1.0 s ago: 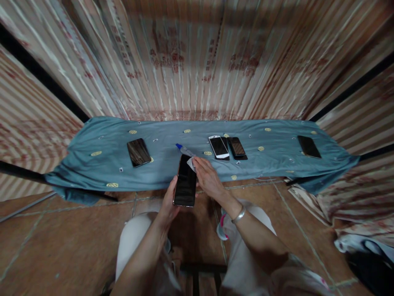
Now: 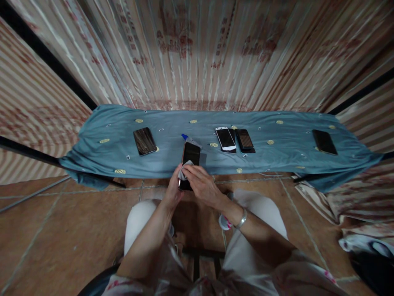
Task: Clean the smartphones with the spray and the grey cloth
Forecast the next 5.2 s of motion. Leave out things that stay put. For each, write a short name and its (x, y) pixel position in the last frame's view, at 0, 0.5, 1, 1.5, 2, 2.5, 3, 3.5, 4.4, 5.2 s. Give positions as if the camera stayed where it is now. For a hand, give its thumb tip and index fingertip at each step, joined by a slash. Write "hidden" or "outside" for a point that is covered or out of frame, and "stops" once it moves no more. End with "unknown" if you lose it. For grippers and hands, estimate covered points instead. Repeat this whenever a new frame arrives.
flip phone with checkered cover: (190, 161) (180, 162) (181, 166) (190, 172) (192, 172) (192, 171) (187, 174) (180, 174) (182, 181) (193, 179)
grey cloth: (184, 171) (178, 179) (187, 170) (206, 150) (204, 149) (203, 147) (196, 158) (183, 177) (180, 174) (196, 171)
left hand: (181, 165)/(187, 165) (172, 163)/(184, 161) (173, 164)/(181, 161) (182, 169)/(195, 167) (183, 168)/(197, 167) (182, 168)/(194, 165) (177, 167)/(188, 163) (170, 165)/(180, 160) (176, 164)/(186, 161) (203, 184)/(186, 157)
right hand: (189, 181)/(178, 172) (186, 191)/(172, 183) (193, 175)/(182, 168) (207, 149)/(204, 150) (203, 150)/(202, 149) (203, 149)/(202, 146) (201, 160)/(195, 157) (191, 186)/(178, 178) (190, 178)/(179, 169) (201, 174)/(190, 171)

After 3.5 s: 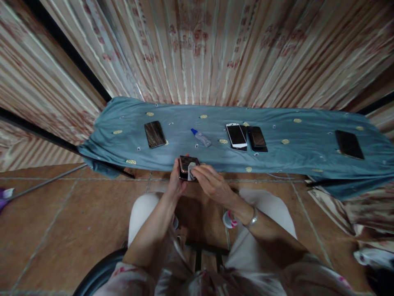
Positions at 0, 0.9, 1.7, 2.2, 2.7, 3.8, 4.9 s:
flip phone with checkered cover: (188, 168) (190, 175) (201, 173) (199, 172) (192, 168) (196, 160) (201, 162)
grey cloth: (191, 171) (188, 168) (204, 166) (200, 160) (193, 165) (206, 155) (204, 150)
left hand: (178, 158)/(189, 154) (185, 157)/(194, 155) (211, 179)/(195, 151) (197, 161)/(195, 154) (189, 156)/(193, 155) (186, 156)/(193, 159) (196, 160)/(200, 159)
right hand: (199, 180)/(187, 172) (198, 172)/(188, 162) (210, 169)/(198, 166) (204, 167)/(197, 157) (197, 177)/(189, 162) (209, 163)/(202, 153) (209, 161)/(201, 148)

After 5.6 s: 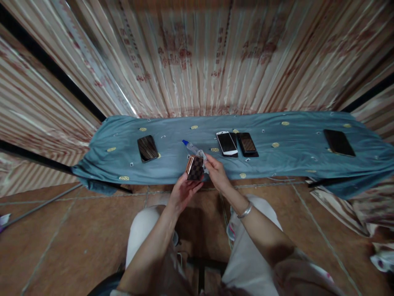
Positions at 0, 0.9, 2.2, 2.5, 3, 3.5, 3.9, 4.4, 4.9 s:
flip phone with checkered cover: (195, 168) (184, 166) (180, 170) (177, 171) (180, 170) (197, 175) (201, 173) (198, 166) (204, 174)
grey cloth: (203, 159) (195, 163) (194, 177) (191, 178) (193, 180) (194, 164) (202, 163) (204, 169) (208, 163)
left hand: (187, 173)/(196, 171) (178, 169)/(192, 169) (180, 170)/(177, 170) (183, 171)/(176, 171) (187, 172)/(177, 167) (201, 179)/(197, 169) (207, 180)/(204, 167) (205, 172)/(199, 162) (214, 183)/(206, 163)
right hand: (202, 160)/(198, 152) (196, 168)/(190, 161) (194, 174)/(187, 172) (192, 176)/(186, 170) (195, 178)/(186, 173) (201, 172)/(192, 168) (205, 167)/(196, 163) (208, 172)/(198, 165) (214, 167)/(204, 162)

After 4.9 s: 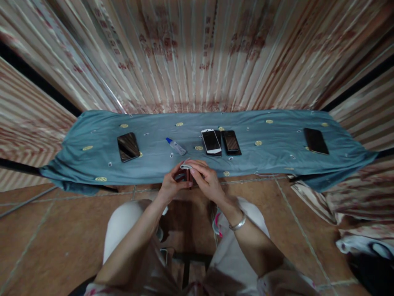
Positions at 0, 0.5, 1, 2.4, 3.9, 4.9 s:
flip phone with checkered cover: (184, 175) (186, 179) (175, 174) (178, 178) (207, 148) (213, 142)
grey cloth: (186, 165) (184, 164) (185, 179) (189, 180) (219, 154) (225, 151)
left hand: (193, 184)/(188, 164) (190, 191)/(180, 162) (181, 183)/(169, 160) (178, 189)/(172, 162) (212, 157)/(198, 139) unknown
right hand: (192, 169)/(182, 164) (188, 164)/(182, 163) (179, 176)/(176, 177) (182, 178)/(183, 178) (219, 148)/(217, 151) (226, 147)/(224, 146)

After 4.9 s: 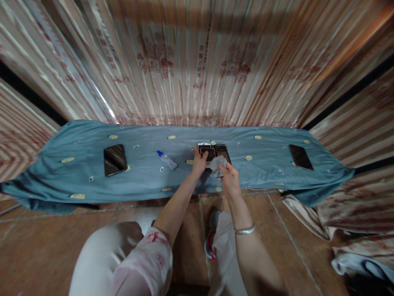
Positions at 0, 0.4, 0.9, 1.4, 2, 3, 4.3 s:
grey cloth: (217, 166) (193, 170) (171, 175) (159, 176) (140, 178) (142, 177) (144, 179)
small spray bottle with blue cap: (167, 160) (167, 160) (167, 160) (166, 161) (162, 169) (156, 172) (165, 163)
right hand: (218, 162)/(217, 161) (192, 167)/(193, 166) (173, 169)/(172, 170) (171, 162)/(171, 158) (156, 162)/(154, 161) (151, 176)/(150, 163) (145, 174)/(144, 177)

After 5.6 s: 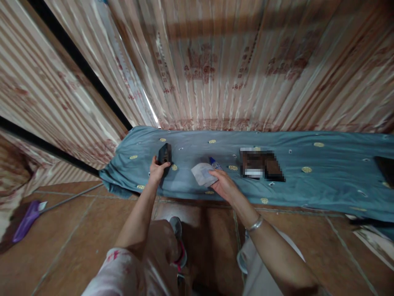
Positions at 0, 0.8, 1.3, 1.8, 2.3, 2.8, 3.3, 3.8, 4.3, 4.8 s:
grey cloth: (203, 174) (199, 175) hidden hidden hidden (191, 178) (191, 178) (193, 176) (195, 174) (208, 166)
black smartphone: (164, 158) (182, 162) (192, 171) (188, 170) (171, 170) (149, 170) (151, 166) (159, 167) (179, 172) (193, 175)
translucent dark phone case: hidden hidden (199, 171) (195, 167) (171, 167) (177, 169) (173, 160) stops
left hand: (171, 163)/(159, 155) (181, 177)/(175, 161) (197, 192)/(184, 165) (196, 188)/(181, 164) (177, 174)/(174, 166) (155, 167)/(152, 165) (159, 167)/(156, 165) (163, 167)/(164, 166) (175, 166)/(182, 170) (192, 176)/(190, 174)
right hand: (207, 171)/(206, 171) (202, 168)/(201, 161) (199, 159)/(197, 161) unknown

